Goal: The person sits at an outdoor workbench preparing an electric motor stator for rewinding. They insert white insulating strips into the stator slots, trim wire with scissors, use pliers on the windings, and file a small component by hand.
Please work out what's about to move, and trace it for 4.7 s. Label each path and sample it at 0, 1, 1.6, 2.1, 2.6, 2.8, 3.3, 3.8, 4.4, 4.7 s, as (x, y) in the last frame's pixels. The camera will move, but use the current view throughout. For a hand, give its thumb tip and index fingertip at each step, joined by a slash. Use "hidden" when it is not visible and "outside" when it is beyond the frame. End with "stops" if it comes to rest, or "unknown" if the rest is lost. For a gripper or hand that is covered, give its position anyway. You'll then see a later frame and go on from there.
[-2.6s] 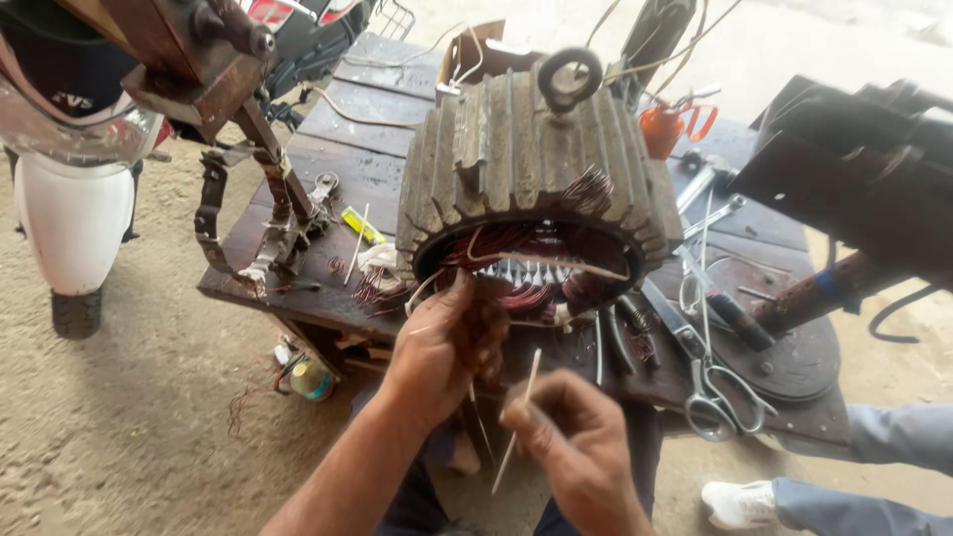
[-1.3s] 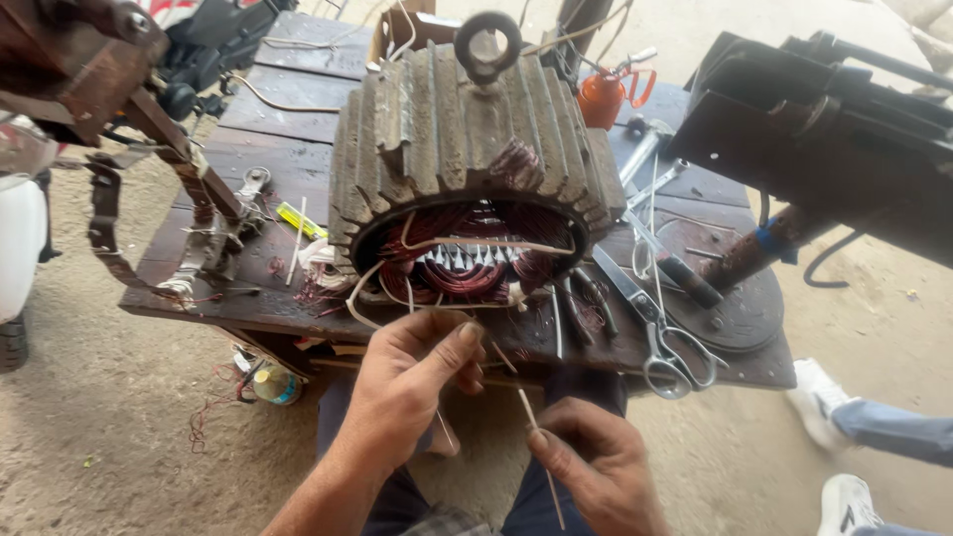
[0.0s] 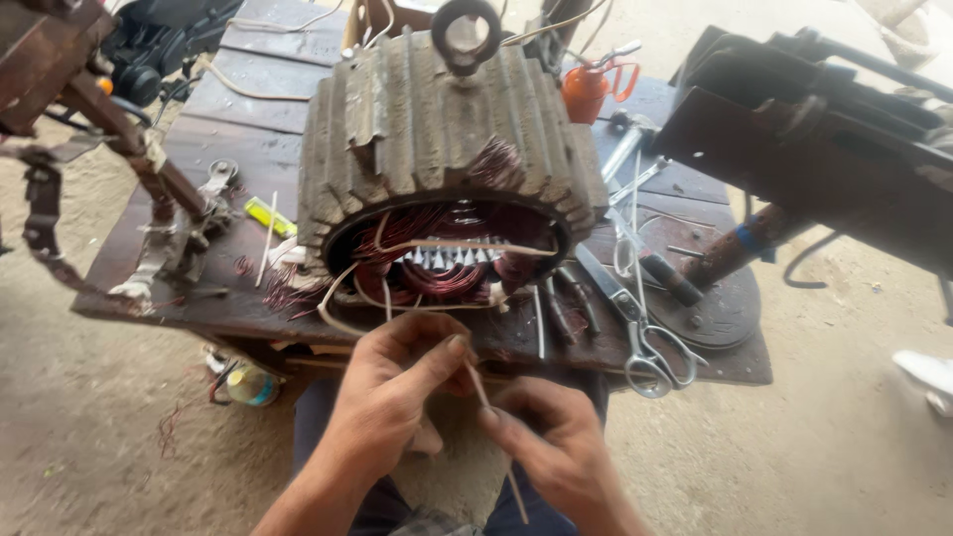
cream insulating sleeve: (497, 442) (412, 325) (421, 315) (403, 316) stops
white insulating sleeve: (539, 323) (539, 323) (539, 323) (539, 323) (539, 323) (534, 316) (518, 348) (514, 345) (460, 397) (438, 418)
large steel scissors: (636, 323) (636, 323) (636, 323) (636, 323) (630, 318) (634, 350) (601, 464) (587, 425) (623, 429) (620, 352)
copper lead wire ends: (469, 365) hidden (425, 371) (416, 424) stops
left hand: (449, 344)/(459, 337) (397, 320)/(416, 323) (424, 301)/(435, 328) (287, 307)/(329, 322) (543, 376)/(544, 341) (532, 361)/(533, 354) (490, 402)/(493, 391) (483, 394)/(487, 383) (427, 420)/(429, 410) (403, 424)/(396, 423)
right hand: (483, 421)/(486, 428) (446, 348)/(435, 322) (409, 398)/(405, 400) (515, 416)/(521, 411) (637, 377)/(649, 347) (635, 421)/(649, 402) (618, 530)/(606, 515) (610, 483)/(602, 493) (614, 485)/(618, 503) (603, 387)/(627, 403)

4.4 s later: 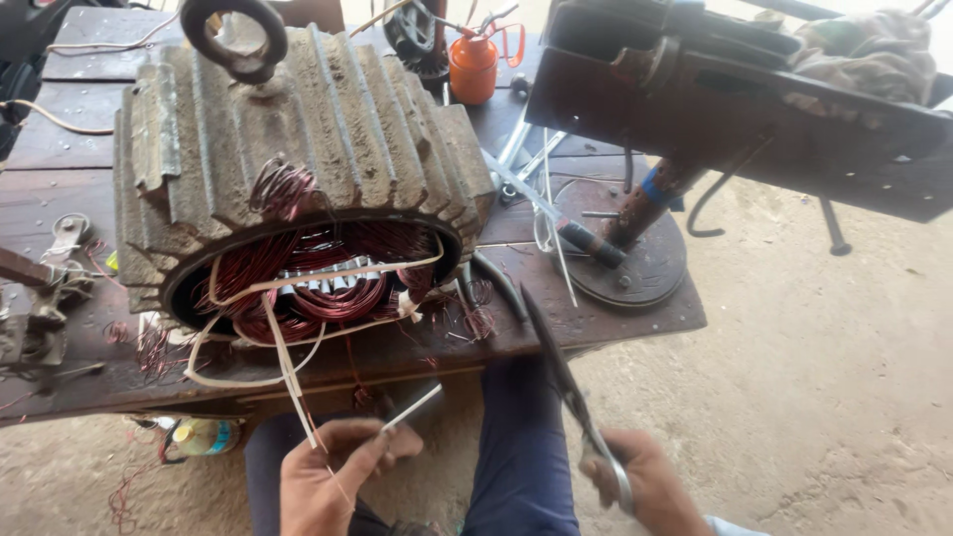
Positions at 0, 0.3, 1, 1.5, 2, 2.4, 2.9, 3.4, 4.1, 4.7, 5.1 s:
cream insulating sleeve: (289, 372) (289, 372) (289, 372) (289, 372) (289, 372) (289, 372) (289, 372) (289, 372) (289, 372) (289, 372) (281, 346)
white insulating sleeve: (411, 409) (403, 430) (376, 484) (422, 483) (418, 498) (385, 462) (376, 465) (366, 472) (363, 436) (310, 396) (268, 355)
large steel scissors: (576, 405) (558, 328) (517, 294) stops
copper lead wire ends: (331, 471) (328, 472) (322, 475) (345, 465) (346, 457) (318, 430) (321, 421) (316, 423) (321, 411) (309, 447) (274, 429)
left hand: (377, 444)/(380, 431) (365, 447)/(359, 447) (354, 504)/(362, 487) (350, 422)/(365, 418) (354, 425)/(371, 420) (325, 399)/(350, 395) (336, 392)/(354, 394) (327, 400)/(346, 400) (308, 393)/(341, 392) (328, 447)/(324, 419) (300, 431)/(296, 404)
right hand: (577, 463)/(587, 477) (550, 367)/(578, 376) (382, 498)/(375, 473) (419, 505)/(414, 507) (400, 500)/(407, 518) (364, 469)/(372, 476) (348, 465)/(356, 468) (343, 454)/(344, 477) (327, 431)/(344, 443) (311, 360)/(314, 364) (330, 406)/(323, 390)

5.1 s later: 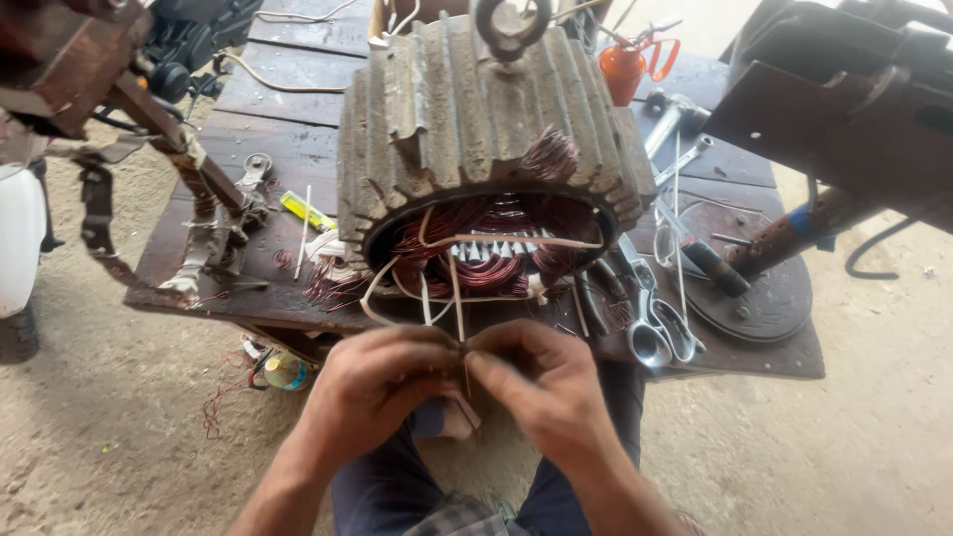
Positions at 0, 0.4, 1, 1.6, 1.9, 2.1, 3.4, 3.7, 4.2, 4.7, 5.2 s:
cream insulating sleeve: (457, 298) (470, 294) stops
copper lead wire ends: (465, 365) (488, 351) (496, 360) (501, 356) (507, 358) (507, 359) (496, 354) (499, 352) (501, 343) (501, 350) (502, 355)
left hand: (450, 377)/(452, 352) (464, 357)/(461, 340) (476, 365)/(472, 344) (475, 364)/(481, 341) (486, 364)/(491, 341) (489, 354)/(508, 338) (478, 356)/(487, 338) (480, 358)/(487, 342) (485, 348)/(491, 328) (487, 350)/(494, 331) (487, 351)/(493, 340)
right hand: (477, 361)/(467, 347) (489, 378)/(480, 353) (507, 380)/(496, 361) (522, 345)/(502, 357) (525, 342)/(505, 359) (525, 345)/(505, 366) (509, 365)/(515, 342) (494, 376)/(497, 356) (501, 348)/(513, 327) (504, 361)/(518, 341) (507, 365)/(522, 350)

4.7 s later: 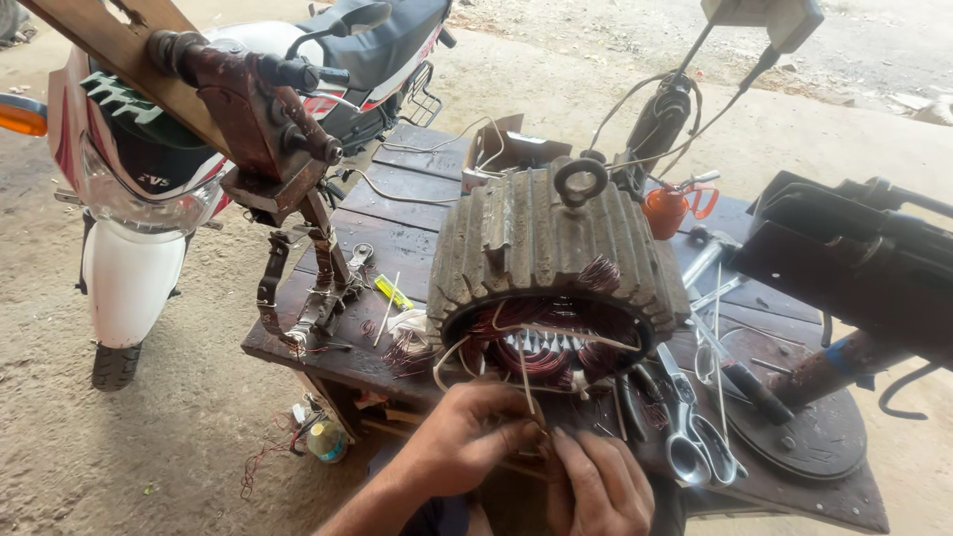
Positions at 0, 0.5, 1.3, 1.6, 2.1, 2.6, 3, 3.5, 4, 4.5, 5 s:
cream insulating sleeve: (526, 380) (524, 379) (521, 385) (515, 385) (516, 386) (516, 386) (523, 384) (508, 386) stops
dark-handled pliers: (640, 398) (640, 398) (640, 398) (640, 398) (640, 398) (643, 400) (679, 402) (714, 398) (808, 502) (570, 520) (560, 514)
copper lead wire ends: (543, 435) (544, 440) (542, 444) (537, 447) (543, 450) (543, 450) (550, 448) (526, 458) (529, 462) (518, 458) (523, 455)
left hand: (532, 431)/(539, 417) (531, 433)/(537, 425) (526, 438)/(535, 426) (520, 440)/(527, 430) (462, 461)/(464, 437) (501, 465)/(522, 461) (529, 450)/(550, 447) (502, 437)/(516, 447) (503, 445)/(525, 443) (498, 440)/(509, 435) (504, 441)/(516, 434)
right hand: (545, 446)/(560, 427) (547, 451)/(562, 437) (559, 454)/(567, 443) (551, 461)/(559, 448) (707, 462)/(722, 455) (627, 435)/(645, 418) (698, 390)/(697, 409) (732, 408)/(739, 453) outside outside outside/(574, 518)

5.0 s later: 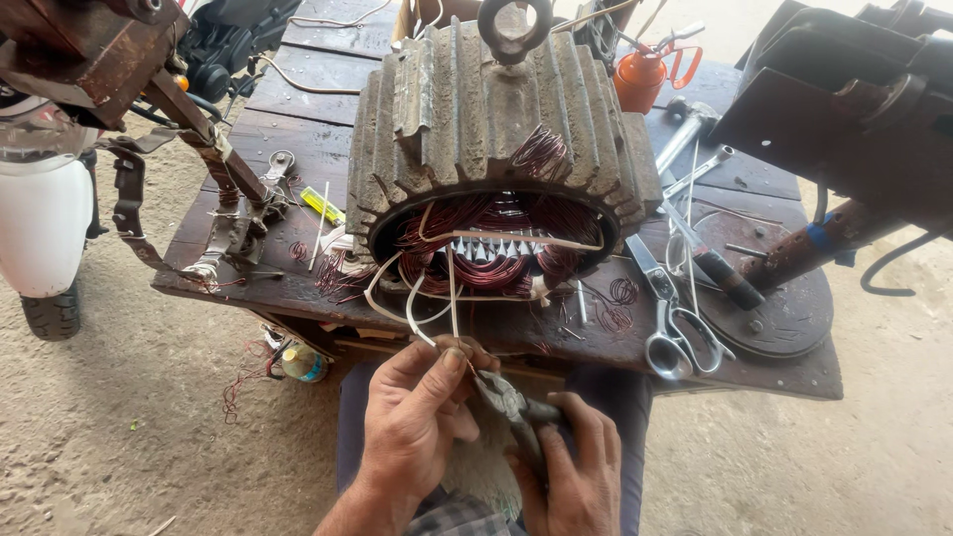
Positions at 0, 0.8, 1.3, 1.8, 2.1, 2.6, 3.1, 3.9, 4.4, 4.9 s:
dark-handled pliers: (521, 417) (530, 416) (515, 442) (531, 424) (516, 441) (544, 417) (524, 438) (512, 435) (527, 416) (508, 435)
left hand: (450, 357)/(465, 349) (462, 356)/(476, 350) (467, 354)/(481, 345) (467, 356)/(482, 350) (469, 353)/(485, 349) (468, 355)/(484, 349) (475, 353)/(488, 354) (471, 350)/(488, 354) (466, 355)/(481, 359) (465, 357)/(478, 354)
right hand: (510, 452)/(534, 420) (519, 455)/(543, 419) (550, 474)/(515, 475) (521, 469)/(546, 445) (546, 474)/(510, 464) (537, 461)/(560, 428) (539, 494)/(518, 444) (547, 462)/(517, 445) (527, 451)/(565, 424) (532, 505)/(520, 447)

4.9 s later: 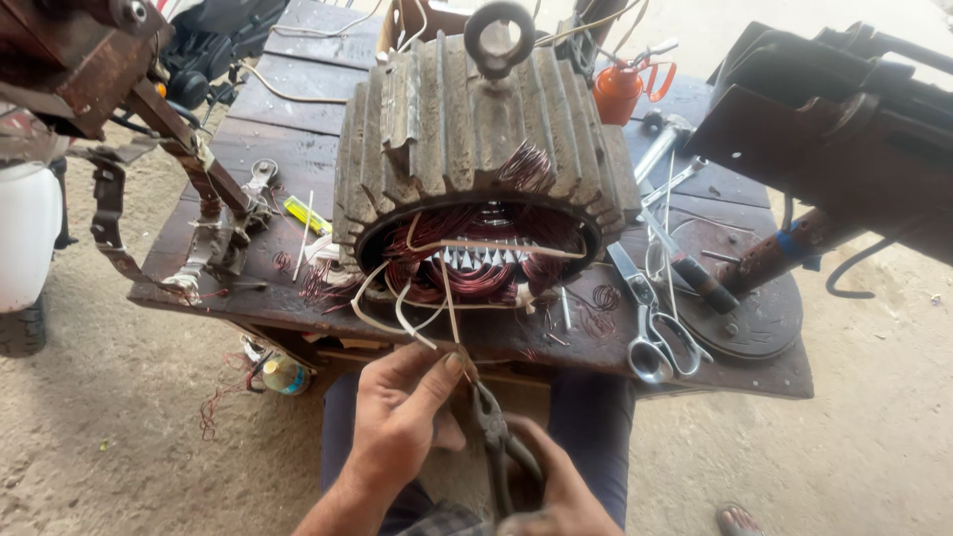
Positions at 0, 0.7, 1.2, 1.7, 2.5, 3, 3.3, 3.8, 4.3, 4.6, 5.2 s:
cream insulating sleeve: (450, 301) (451, 296) (449, 294) (445, 304) (418, 294) stops
white insulating sleeve: (407, 325) (413, 319) (415, 315) (409, 321) (383, 313) stops
dark-handled pliers: (496, 441) (503, 419) (519, 390) (508, 432) (455, 386) (448, 383) (449, 384) (440, 380) (442, 387) (437, 387) (444, 391)
copper lead wire ends: (469, 374) (468, 361) (467, 354) (470, 374) (402, 359) stops
left hand: (453, 363)/(466, 361) (458, 353)/(471, 353) (460, 349)/(470, 351) (447, 358)/(464, 355) (403, 401)/(371, 377) (392, 400)/(358, 365) (388, 396)/(362, 361) (387, 393)/(359, 357) (401, 407)/(387, 381) (393, 402)/(377, 386) (402, 414)/(380, 389)
right hand: (521, 510)/(507, 452) (497, 438)/(510, 412) (507, 394)/(513, 380) (498, 488)/(485, 485) (476, 434)/(450, 402) (482, 420)/(460, 387) (486, 420)/(484, 398) (475, 420)/(473, 394) (483, 420)/(480, 387) (476, 421)/(469, 393) (458, 422)/(477, 405)

